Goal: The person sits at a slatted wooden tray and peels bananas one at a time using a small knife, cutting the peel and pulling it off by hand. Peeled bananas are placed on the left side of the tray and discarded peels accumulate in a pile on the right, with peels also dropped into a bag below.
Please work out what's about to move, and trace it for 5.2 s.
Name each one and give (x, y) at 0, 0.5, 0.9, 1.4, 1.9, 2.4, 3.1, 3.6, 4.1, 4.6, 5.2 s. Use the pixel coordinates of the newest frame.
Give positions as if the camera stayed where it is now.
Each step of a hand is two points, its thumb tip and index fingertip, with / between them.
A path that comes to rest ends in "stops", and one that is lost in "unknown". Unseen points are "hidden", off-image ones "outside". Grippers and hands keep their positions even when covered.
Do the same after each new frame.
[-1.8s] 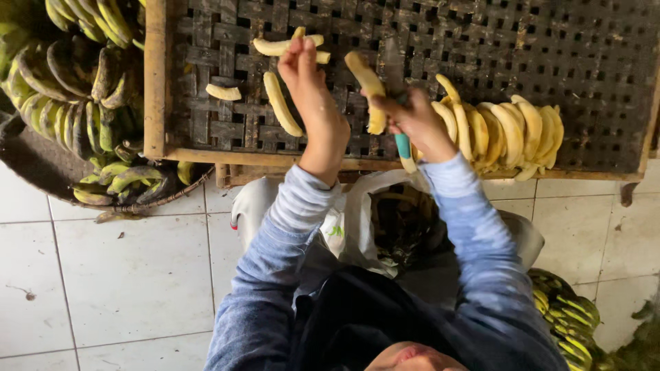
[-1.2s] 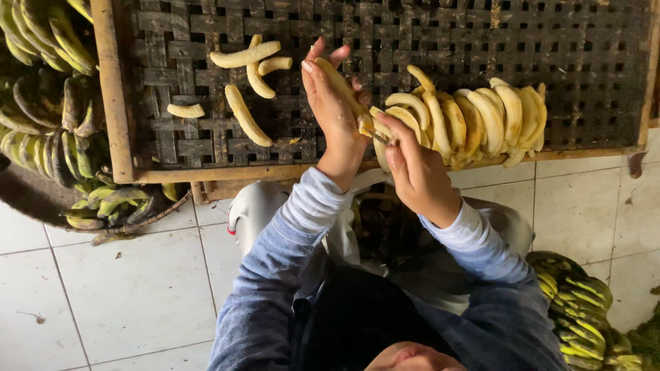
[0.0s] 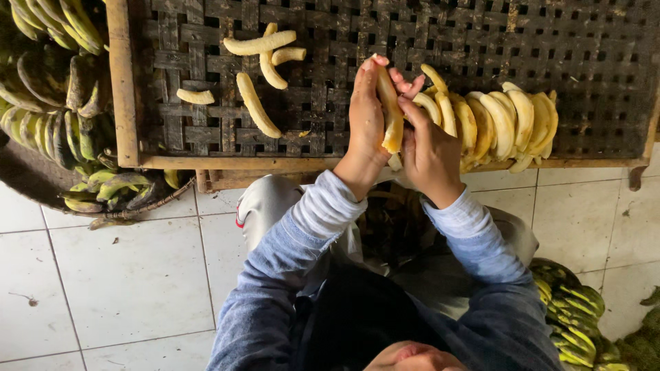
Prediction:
small knife with teal handle: hidden hidden (454, 137) (472, 103) (300, 99) (337, 79) (404, 140) (398, 143) (392, 131) hidden hidden
peeled brownish-yellow banana: (391, 108) (406, 127) (415, 138) (462, 115) (463, 124) hidden hidden hidden hidden hidden hidden
long peeled pale banana: (255, 106) (255, 106) (255, 106) (255, 106) (278, 91) (301, 76) (370, 84) (366, 81) (375, 88) (390, 99) (405, 119)
left hand: (370, 65)/(384, 65) (392, 93)/(412, 83) (387, 82)/(436, 84) (366, 81)/(378, 75) (224, 49)/(224, 35) (246, 39)/(240, 31) (332, 43)/(343, 24) (321, 40)/(339, 19) (342, 44)/(356, 33) (367, 51)/(383, 44) (387, 77)/(401, 74)
right hand: (409, 127)/(406, 99) (402, 121)/(414, 91) (421, 144)/(428, 101) (451, 115)/(464, 106) (287, 105)/(293, 97) (308, 76)/(312, 83) (416, 152)/(409, 120) (409, 152)/(401, 122) (405, 141)/(402, 112) (408, 134)/(407, 102) (405, 119)/(415, 90)

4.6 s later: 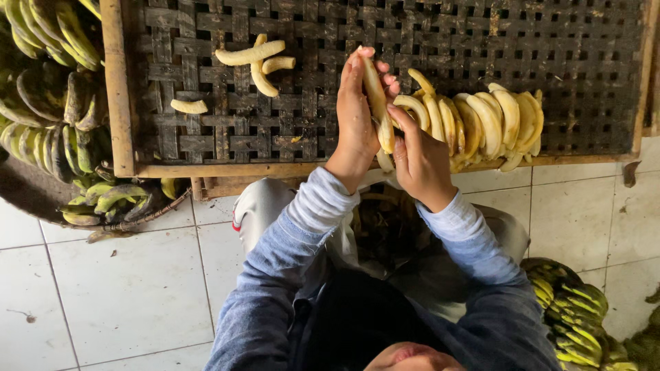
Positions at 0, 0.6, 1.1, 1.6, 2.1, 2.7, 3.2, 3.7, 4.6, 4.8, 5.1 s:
small knife with teal handle: hidden hidden (423, 85) (447, 140) (434, 133) (253, 53) (394, 145) (390, 151) hidden hidden hidden
long peeled pale banana: (377, 103) (394, 122) (402, 127) (414, 130) (430, 127) hidden hidden hidden hidden hidden hidden
peeled pale banana: (251, 55) (251, 55) (251, 55) (251, 55) (251, 55) (244, 49) (364, 92) (366, 102) (382, 117) (389, 126) (391, 132)
left hand: (354, 58)/(370, 52) (376, 83)/(389, 80) (398, 86)/(421, 81) (383, 90)/(414, 97) (413, 100)/(432, 105) (234, 68)/(233, 60) (350, 42)/(358, 10) (329, 59)/(352, 48) (354, 67)/(372, 70) (370, 77)/(387, 84) (385, 92)/(407, 85)
right hand: (397, 137)/(394, 105) (395, 123)/(402, 93) (433, 91)/(446, 65) (426, 142)/(431, 125) (428, 126)/(444, 107) (255, 48)/(252, 36) (390, 88)/(375, 105) (395, 158)/(394, 127) (397, 131)/(395, 100) (403, 123)/(401, 91) (408, 113)/(410, 87)

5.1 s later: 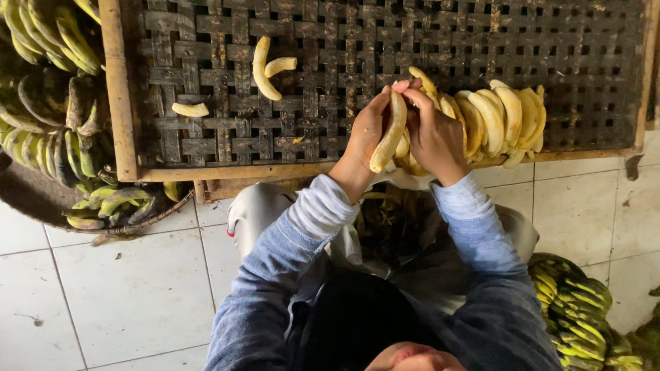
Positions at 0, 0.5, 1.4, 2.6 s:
small knife with teal handle: hidden (407, 151) (259, 70) (377, 139)
peeled pale banana: (393, 132) (382, 152) hidden hidden
curved peeled pale banana: (260, 69) (260, 69) (259, 66) (336, 83)
left hand: (386, 91)/(408, 83) (348, 96)/(387, 101) (181, 75)/(190, 57) (293, 51)/(311, 33)
right hand: (410, 111)/(411, 86) (388, 157)/(383, 134) (254, 84)/(271, 74) (386, 147)/(380, 118)

